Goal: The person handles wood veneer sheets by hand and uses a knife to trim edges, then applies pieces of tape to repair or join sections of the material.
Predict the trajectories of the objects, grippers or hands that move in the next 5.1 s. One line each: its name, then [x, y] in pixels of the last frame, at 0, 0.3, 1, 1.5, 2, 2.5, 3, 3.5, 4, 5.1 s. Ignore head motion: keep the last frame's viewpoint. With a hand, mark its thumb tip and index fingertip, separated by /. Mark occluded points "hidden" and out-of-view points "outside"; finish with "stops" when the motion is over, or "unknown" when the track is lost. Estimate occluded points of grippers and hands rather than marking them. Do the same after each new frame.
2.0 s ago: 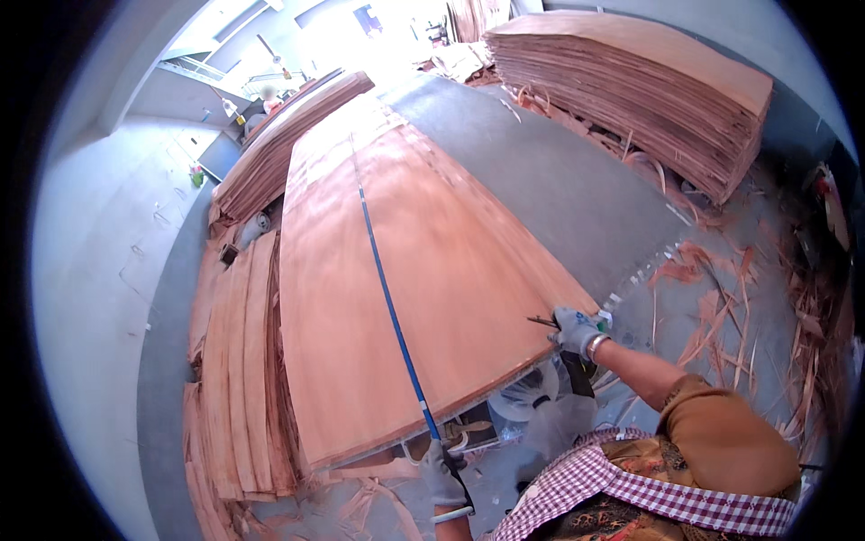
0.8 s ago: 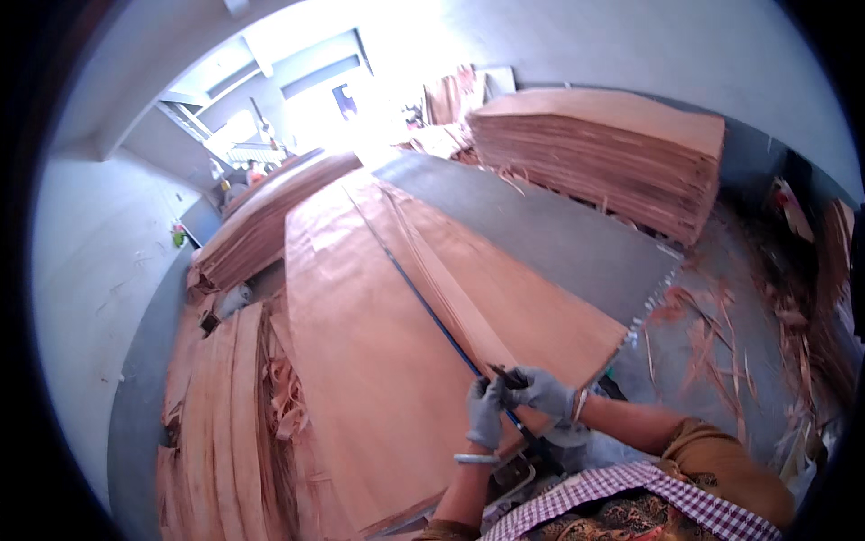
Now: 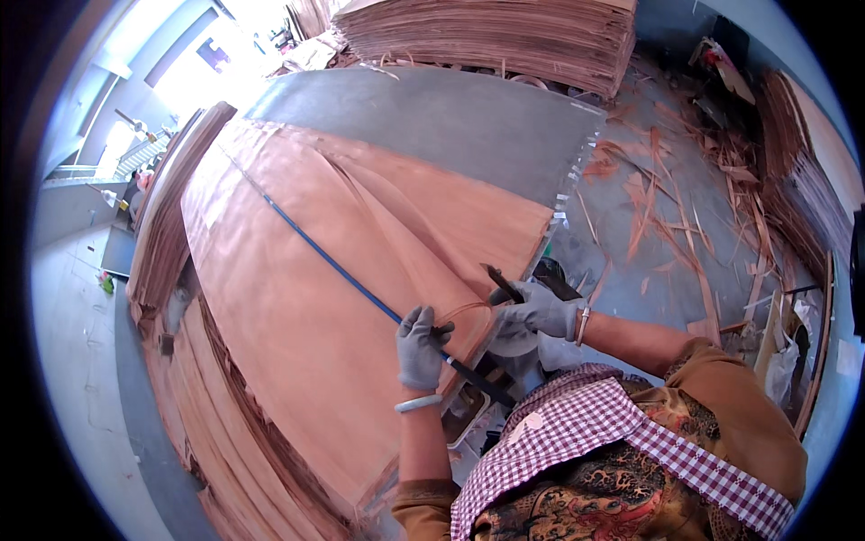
black knife: [503, 284] [490, 293] [472, 393] [462, 375] [387, 406] [334, 305] [551, 159] [637, 209] [598, 193] [626, 222]
long blue rod: [338, 268] [331, 264] [458, 376] hidden hidden hidden hidden hidden hidden [579, 192]
large veneer sheet: [338, 277] [330, 274] [305, 291] [283, 319] [258, 365] [242, 348] [311, 259] [349, 254] [327, 238] [375, 168]
left hand: [424, 308]/[425, 312] [409, 303]/[413, 312] [361, 392]/[367, 393] [377, 426]/[383, 431] [392, 469]/[356, 472] [327, 510]/[331, 511] [389, 513]/[391, 495] [437, 511]/[429, 509] [381, 453]/[379, 448] [404, 358]/[406, 354]
right hand: [499, 313]/[493, 303] [489, 322]/[485, 313] [483, 407]/[475, 408] [463, 397]/[447, 368] [365, 403]/[380, 407] [316, 291]/[319, 318] [531, 152]/[536, 165] [625, 209]/[623, 208] [583, 186]/[585, 187] [629, 236]/[632, 235]

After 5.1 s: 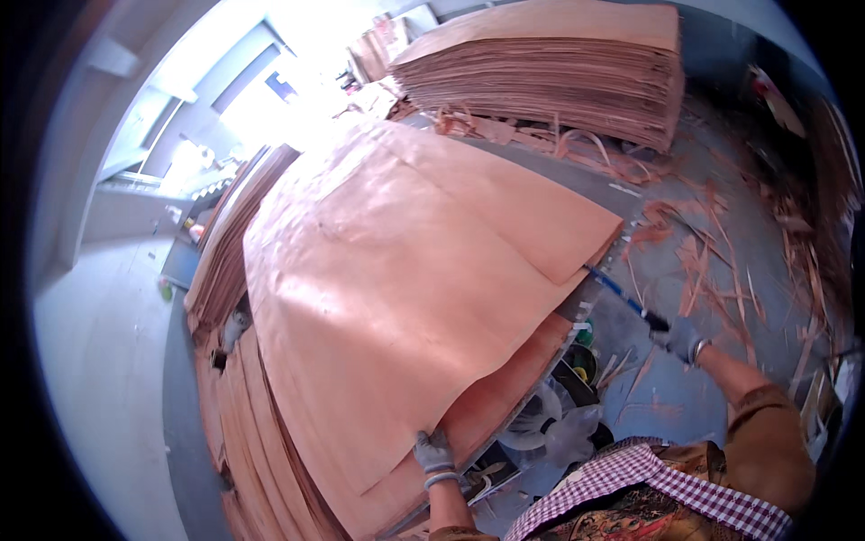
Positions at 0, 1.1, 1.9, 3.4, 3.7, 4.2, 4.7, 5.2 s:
black knife: [654, 322] [670, 203] [656, 209] [633, 235] [594, 238] [644, 290] [619, 349] [619, 377]
long blue rod: [611, 285] [560, 178] [492, 204] [487, 237] [475, 245] [450, 274] stops
large veneer sheet: [412, 257] [448, 218] [461, 215] [482, 224] [497, 249] [495, 262] [461, 258] [461, 258]
left hand: [426, 433]/[429, 430] [344, 369]/[347, 365] [550, 362]/[536, 362] [568, 355]/[557, 356] [555, 371]/[555, 374] [560, 390]/[570, 376] [584, 456]/[547, 458] [531, 443]/[529, 435]
right hand: [654, 339]/[660, 335] [674, 215]/[676, 215] [663, 222]/[653, 218] [633, 249]/[620, 246] [599, 252]/[596, 256] [637, 300]/[638, 310] [624, 362]/[623, 369] [626, 393]/[612, 393]

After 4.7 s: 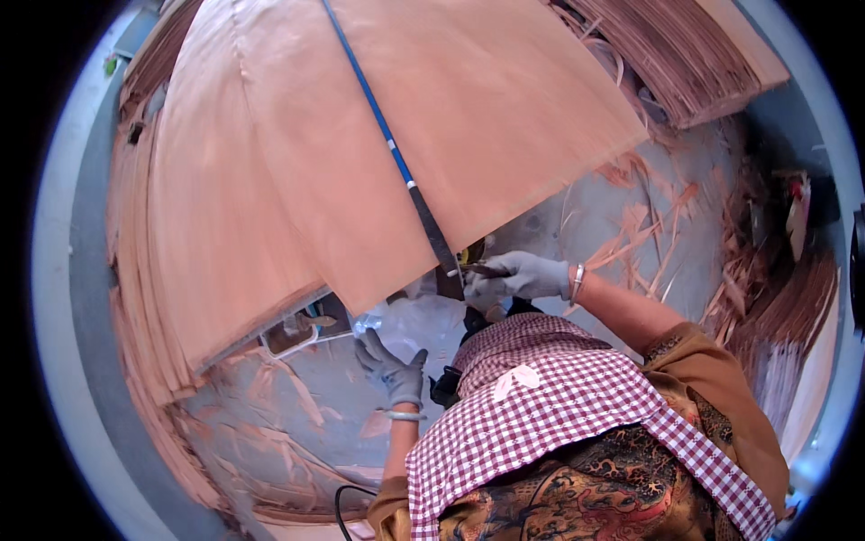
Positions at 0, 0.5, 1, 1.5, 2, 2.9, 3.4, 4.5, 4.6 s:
black knife: [488, 270] [474, 296] [490, 306] [750, 56] [347, 352] [331, 316] [346, 332] [695, 164] [696, 158]
long white tape strip: hidden [445, 321] [463, 321] [572, 237] [417, 255] [325, 334] hidden [683, 165] [683, 159]
left hand: [409, 349]/[372, 333] [361, 310]/[362, 300] [370, 322]/[365, 318] [431, 365]/[428, 359] [372, 380]/[374, 376] [290, 318]/[286, 312] [346, 472]/[345, 469] [668, 159]/[666, 163] [669, 153]/[667, 157]
right hand: [484, 289]/[481, 293] [471, 319]/[459, 307] [504, 331]/[501, 332] [697, 90]/[697, 98] [354, 347]/[343, 345] [334, 326]/[331, 322] [349, 334]/[346, 333] [698, 174]/[689, 168] [698, 167]/[689, 162]

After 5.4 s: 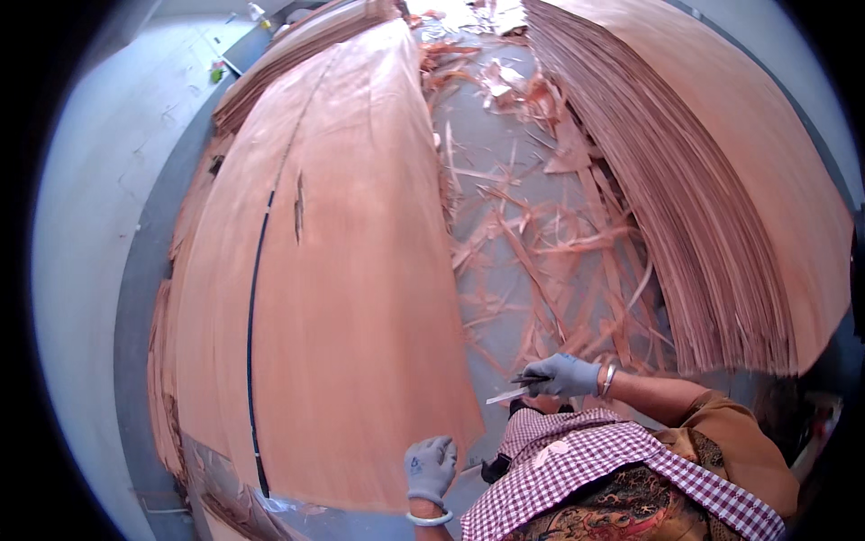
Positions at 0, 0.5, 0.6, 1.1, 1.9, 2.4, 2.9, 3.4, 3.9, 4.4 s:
black knife: [530, 379] [522, 215] [517, 187] [411, 103] [386, 101] [374, 100] [377, 84] [367, 83] [367, 79] [377, 74]
long white tape strip: [507, 396] [498, 226] [493, 197] [407, 110] [408, 112] [376, 102] [375, 87] [396, 81] [393, 77] [376, 75]
small white tape piece: hidden hidden hidden hidden [408, 154] [384, 166] stops
left hand: [452, 447]/[446, 440] [430, 258]/[424, 255] [415, 216]/[409, 213] [401, 155]/[380, 148] [391, 140]/[377, 135] [379, 108]/[369, 107] [380, 104]/[370, 104] [376, 87]/[368, 86] [373, 93]/[358, 94] [375, 89]/[366, 89]
right hand: [530, 394]/[527, 388] [519, 229]/[516, 228] [513, 201]/[510, 199] [413, 108]/[415, 110] [405, 122]/[406, 123] [380, 98]/[381, 99] [382, 81]/[382, 84] [374, 83]/[378, 84] [373, 80]/[374, 81] [384, 73]/[385, 75]

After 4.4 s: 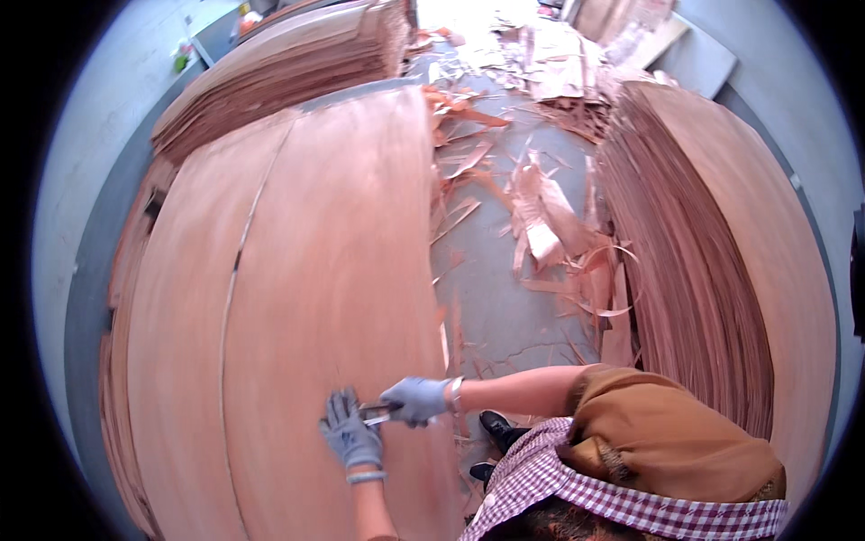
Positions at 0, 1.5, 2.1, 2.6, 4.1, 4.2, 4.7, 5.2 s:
black knife: [380, 407] [489, 402] [644, 293] [637, 288] [515, 92] [509, 91] [470, 127] [448, 189]
long white tape strip: [377, 415] [512, 452] [632, 309] hidden hidden hidden hidden hidden
left hand: [372, 412]/[350, 394] outside [523, 438]/[513, 427] [504, 322]/[496, 316] [382, 84]/[372, 80] [379, 88]/[366, 84] [379, 91]/[364, 89] [376, 104]/[363, 103]
right hand: [397, 416]/[399, 414] [490, 418]/[488, 417] [642, 308]/[635, 306] [646, 301]/[638, 303] [515, 90]/[512, 99] [511, 88]/[510, 98] [468, 128]/[472, 133] [442, 186]/[441, 190]

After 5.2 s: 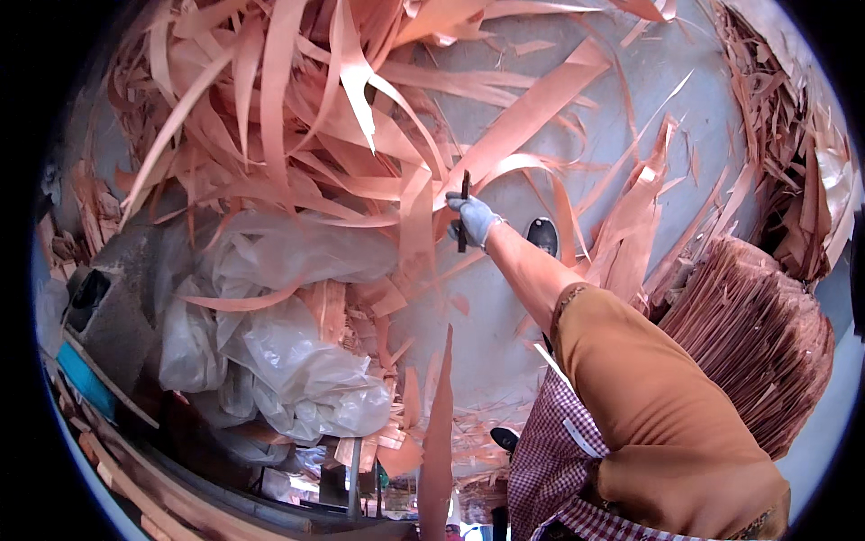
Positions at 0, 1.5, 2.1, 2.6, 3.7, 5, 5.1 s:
black knife: [464, 211] outside outside [477, 178] [211, 156] [393, 195] [370, 264]
long veneer strip: [514, 124] hidden hidden hidden [78, 370] stops
short veneer scrap: hidden hidden hidden hidden hidden [351, 158] [319, 287]
left hand: outside outside outside [210, 540]/outside outside [254, 481]/[242, 480] [238, 493]/[227, 492]
right hand: [450, 198]/[447, 198] outside outside [547, 233]/[519, 213] [218, 143]/[207, 136] [413, 169]/[390, 183] [376, 226]/[339, 245]

